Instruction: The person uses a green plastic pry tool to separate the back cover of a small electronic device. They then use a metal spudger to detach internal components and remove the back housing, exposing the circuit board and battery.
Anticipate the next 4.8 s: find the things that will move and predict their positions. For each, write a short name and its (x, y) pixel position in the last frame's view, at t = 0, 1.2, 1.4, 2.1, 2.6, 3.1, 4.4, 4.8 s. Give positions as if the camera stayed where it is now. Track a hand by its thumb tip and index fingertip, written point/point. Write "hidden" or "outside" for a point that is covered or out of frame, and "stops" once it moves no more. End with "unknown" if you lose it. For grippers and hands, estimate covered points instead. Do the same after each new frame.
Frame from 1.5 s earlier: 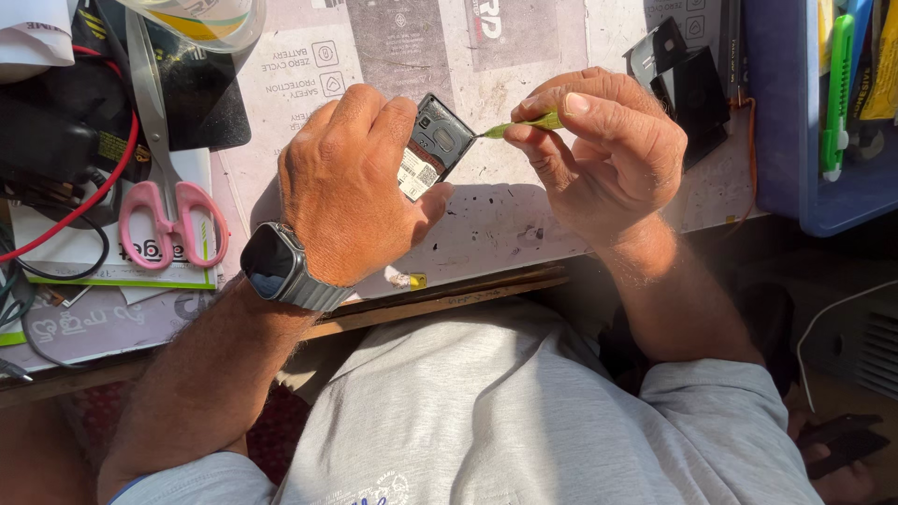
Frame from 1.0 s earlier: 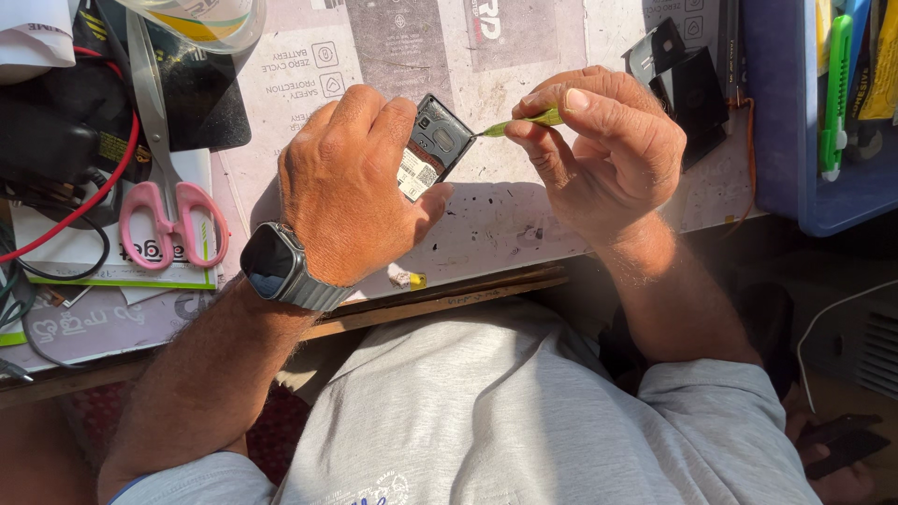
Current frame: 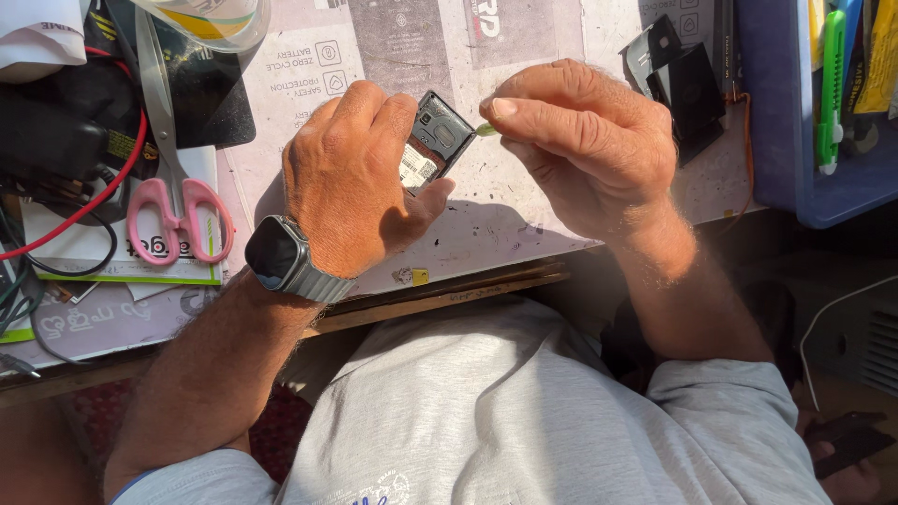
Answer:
small black phone: (420, 154) (409, 140) (415, 116) (398, 148) (314, 149) (319, 184) (412, 146) (434, 148)
lime green screwdriver: (490, 128) (585, 104) (592, 104) (628, 97) (629, 90) (629, 90) (574, 63) (532, 54)
left hand: (456, 184)/(405, 107) (435, 167)/(396, 113) (397, 131)/(400, 116) (419, 183)/(402, 136) (265, 129)/(321, 109) (266, 153)/(336, 146) (423, 195)/(374, 137) (414, 210)/(385, 155)
right hand: (485, 137)/(490, 111) (587, 119)/(639, 96) (600, 122)/(649, 98) (639, 115)/(703, 83) (497, 103)/(495, 88) (469, 47)/(470, 42) (593, 71)/(585, 37) (535, 52)/(556, 5)

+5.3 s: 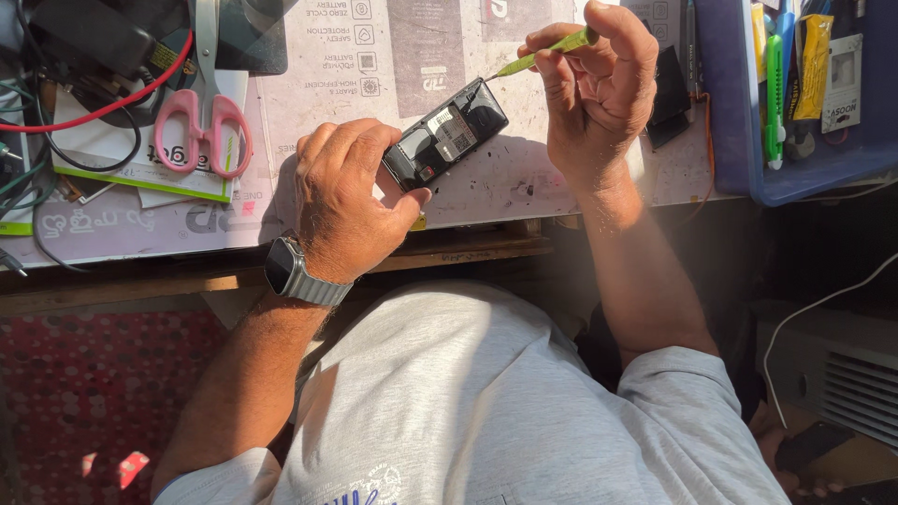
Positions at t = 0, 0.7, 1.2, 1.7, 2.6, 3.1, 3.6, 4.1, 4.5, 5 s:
small black phone: (445, 135) (446, 139) (443, 141) (440, 136) (436, 136) (437, 136) (438, 135) (435, 137) (433, 145) (428, 148)
lime green screwdriver: (544, 53) (512, 64) (505, 65) (542, 86) (497, 117) (496, 123) (492, 128) (494, 128) (478, 110) (452, 116)
left hand: (420, 194)/(398, 138) (423, 199)/(401, 143) (422, 199)/(399, 147) (420, 193)/(396, 143) (421, 196)/(395, 140) (426, 196)/(396, 140) (426, 193)/(395, 139) (427, 196)/(391, 144) (418, 198)/(392, 140) (410, 199)/(366, 95)
right hand: (547, 57)/(592, 11) (496, 83)/(521, 36) (499, 63)/(509, 32) (545, 75)/(569, 33) (507, 111)/(522, 74) (509, 115)/(527, 81) (476, 139)/(506, 100) (485, 132)/(514, 96) (477, 109)/(517, 82) (455, 113)/(490, 73)

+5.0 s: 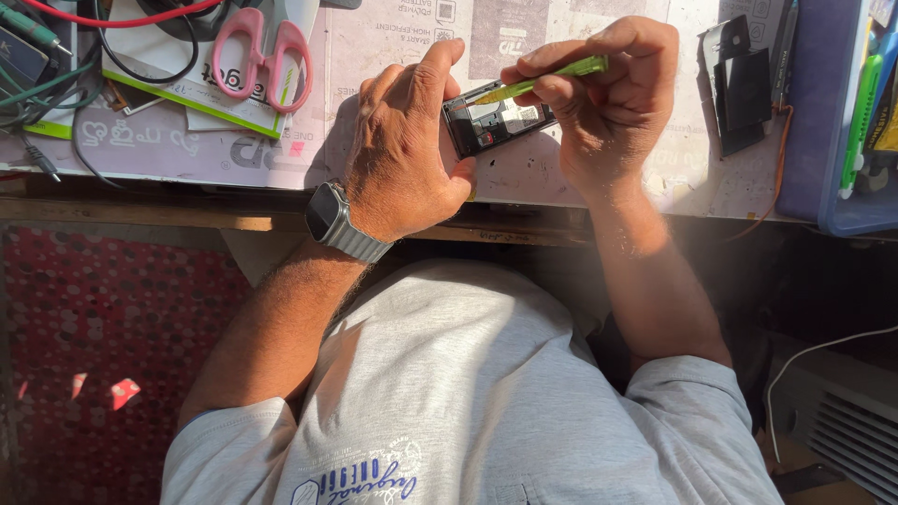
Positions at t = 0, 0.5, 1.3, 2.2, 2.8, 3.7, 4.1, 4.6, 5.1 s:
small black phone: (502, 114) (507, 107) (518, 106) (558, 85) (596, 94) (598, 124) (587, 118) (582, 116) (581, 114)
lime green screwdriver: (539, 83) (584, 82) (652, 100) (746, 126) stops
left hand: (469, 166)/(454, 43) (455, 170)/(464, 40) (490, 153)/(481, 75) (514, 30)/(523, 0) (517, 61)/(561, 13) (552, 103)/(589, 81) (542, 104)/(563, 87) (548, 103)/(562, 87) (558, 106)/(564, 79)
right hand: (546, 79)/(597, 40) (609, 71)/(651, 16) (639, 109)/(662, 83) (534, 146)/(605, 66) (558, 143)/(596, 23) (580, 156)/(576, 44) (562, 162)/(567, 48) (555, 160)/(562, 51) (559, 153)/(559, 49)

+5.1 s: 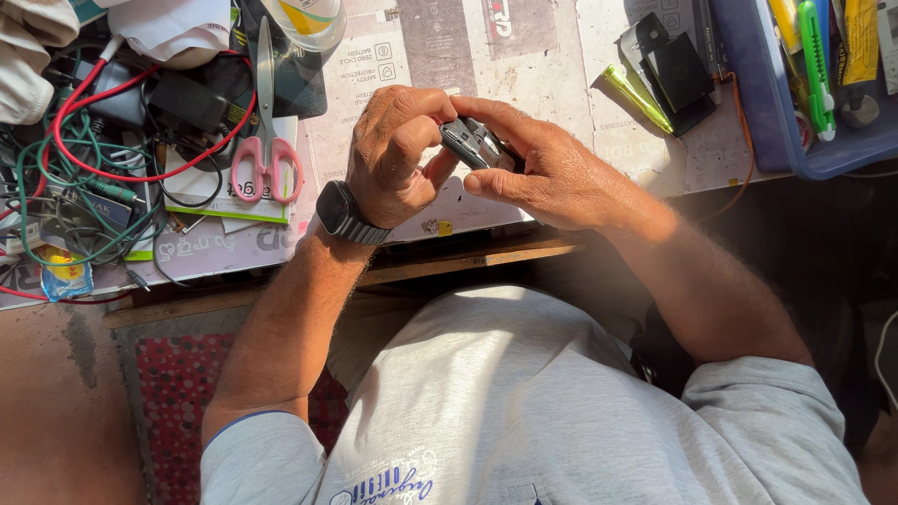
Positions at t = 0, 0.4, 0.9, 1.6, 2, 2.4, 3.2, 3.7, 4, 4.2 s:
small black phone: (483, 147) (493, 142) (507, 75) (491, 149) (489, 152) (485, 156) stops
left hand: (472, 145)/(442, 132) (452, 176)/(438, 96) (495, 192)/(489, 162) (458, 146)/(456, 130) (468, 147)/(459, 130) (460, 151)/(455, 138) (445, 169)/(442, 158) (445, 171)/(439, 158) (443, 170)/(440, 157) (458, 162)/(451, 145)
right hand: (466, 186)/(454, 104) (481, 183)/(466, 62) (483, 103)/(527, 17) (474, 185)/(466, 104) (471, 189)/(461, 109) (468, 191)/(460, 112) (468, 193)/(459, 125) stops

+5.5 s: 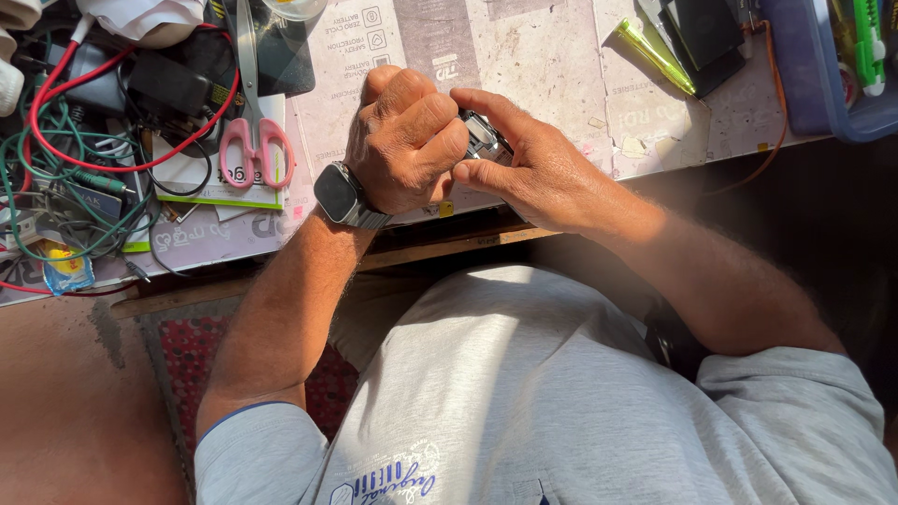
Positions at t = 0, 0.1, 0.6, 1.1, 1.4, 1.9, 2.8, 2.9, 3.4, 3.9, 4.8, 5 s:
small black phone: (483, 139) (481, 138) (496, 95) (485, 103) (507, 88) (511, 77) (481, 108) (479, 107) (475, 112) (469, 111) (467, 93) (468, 95)
left hand: (457, 161)/(454, 139) (455, 166)/(452, 142) (435, 116)/(433, 64) (452, 104)/(439, 60) (457, 118)/(461, 88) (434, 111)/(460, 65) (428, 81)/(438, 46) (428, 83)/(435, 45) (428, 82)/(435, 44) (421, 79)/(428, 44) (451, 72)/(458, 34) (449, 73)/(454, 24)
right hand: (454, 176)/(452, 93) (456, 178)/(456, 96) (466, 151)/(501, 33) (502, 132)/(493, 88) (525, 72)/(548, 6) (529, 36)/outside (497, 123)/(489, 46) (500, 122)/(482, 43) (492, 113)/(477, 44) (481, 112)/(469, 49) (520, 120)/(538, 97) (601, 114)/(625, 91)

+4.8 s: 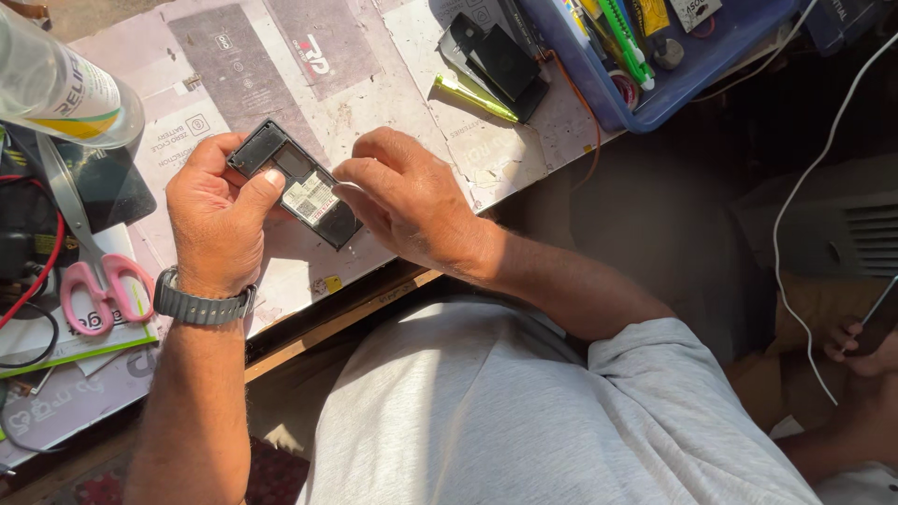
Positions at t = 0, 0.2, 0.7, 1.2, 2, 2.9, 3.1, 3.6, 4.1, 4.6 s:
small black phone: (297, 184) (300, 185) (285, 202) (289, 200) (297, 185) (293, 182) (292, 183) (295, 187) (291, 190) (275, 201)
lime green screwdriver: (477, 100) (477, 100) (457, 92) (487, 150) (470, 86) (499, 88) stops
green utility knife: (622, 35) (622, 35) (622, 35) (622, 35) (622, 35) (604, 3) (605, 9) (611, 4) stops
yellow and purple T7000 glue tube: (579, 20) (579, 20) (579, 20) (579, 20) (579, 20) (579, 20) (579, 20) (579, 20) outside outside
left hand: (275, 171)/(271, 142) (275, 173)/(265, 136) (259, 194)/(243, 151) (263, 191)/(248, 153) (274, 172)/(258, 133) (268, 167)/(252, 130) (268, 171)/(252, 134) (270, 177)/(255, 138) (267, 178)/(251, 141) (247, 187)/(226, 157)
right hand: (341, 190)/(342, 168) (404, 166)/(408, 144) (463, 103)/(481, 109) outside (479, 124)/(502, 126) outside (632, 8)/(659, 5) outside (570, 0)/outside outside

